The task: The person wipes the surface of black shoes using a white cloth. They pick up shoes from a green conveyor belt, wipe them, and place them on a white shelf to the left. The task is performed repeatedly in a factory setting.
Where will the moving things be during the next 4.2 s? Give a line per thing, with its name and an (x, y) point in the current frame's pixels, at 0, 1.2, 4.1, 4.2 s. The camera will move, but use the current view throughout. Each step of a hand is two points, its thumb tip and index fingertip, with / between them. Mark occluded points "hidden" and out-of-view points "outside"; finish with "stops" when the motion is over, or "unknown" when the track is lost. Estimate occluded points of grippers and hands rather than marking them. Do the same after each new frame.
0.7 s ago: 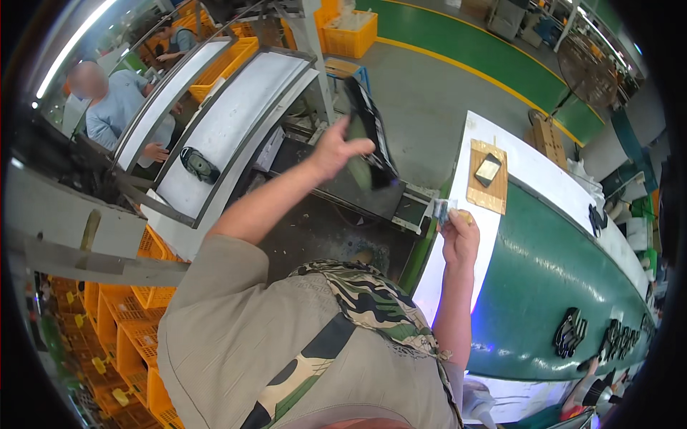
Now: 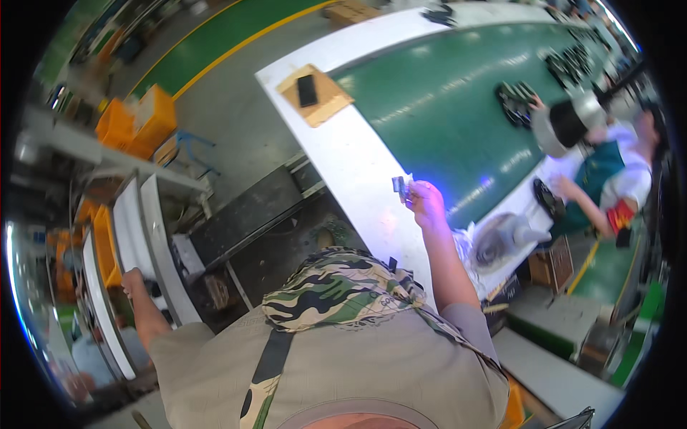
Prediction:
black shoe: (149, 287) hidden (138, 278) (138, 278)
small blue-gray wiping pad: (400, 188) (445, 274) (395, 225) (391, 223)
left hand: (134, 275)/(129, 279) (368, 187)/(372, 174) (323, 296)/(318, 293) (320, 300)/(315, 298)
right hand: (409, 182)/(409, 184) (449, 286)/(446, 284) (405, 222)/(405, 225) (402, 219)/(402, 222)

